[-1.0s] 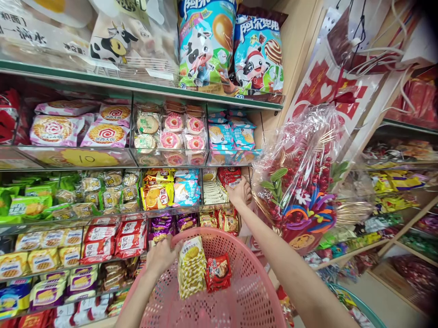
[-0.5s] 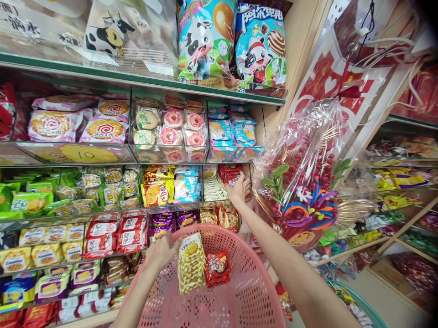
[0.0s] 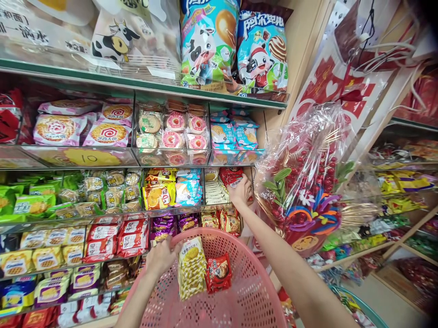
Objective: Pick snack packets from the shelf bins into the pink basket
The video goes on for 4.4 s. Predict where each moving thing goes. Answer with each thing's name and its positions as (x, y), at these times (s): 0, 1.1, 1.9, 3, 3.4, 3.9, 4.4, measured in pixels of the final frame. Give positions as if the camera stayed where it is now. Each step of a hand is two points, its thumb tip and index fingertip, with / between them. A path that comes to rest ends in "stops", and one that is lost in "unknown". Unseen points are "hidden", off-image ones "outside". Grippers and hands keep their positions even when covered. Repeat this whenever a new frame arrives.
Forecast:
red snack packet with white label: (232, 178) (219, 197) (225, 244) (225, 263) (224, 265) (229, 257) (244, 264)
pink plastic basket: (206, 292) (206, 293) (205, 294) (207, 298) (206, 299) (209, 300) (210, 301)
right hand: (230, 186)/(243, 175) (219, 206)/(228, 189) (221, 249)/(232, 231) (221, 266)/(229, 244) (220, 268)/(229, 246) (226, 261)/(236, 235) (237, 269)/(251, 242)

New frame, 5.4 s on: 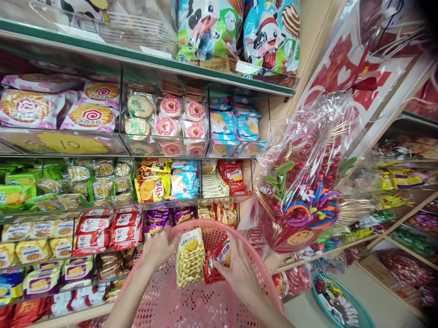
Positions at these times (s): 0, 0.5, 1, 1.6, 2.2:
red snack packet with white label: (223, 252) (230, 222) (215, 179) (222, 170) (221, 172)
pink plastic basket: (201, 284) (202, 281) (199, 279) (198, 277) (195, 275)
left hand: (179, 233)/(172, 231) (179, 233)/(172, 232) (175, 235)/(168, 233) (174, 234)/(168, 232) (169, 235)/(163, 231)
right hand: (220, 259)/(228, 232) (224, 229)/(237, 206) (210, 180)/(222, 167) (218, 173)/(227, 168) (221, 162)/(232, 163)

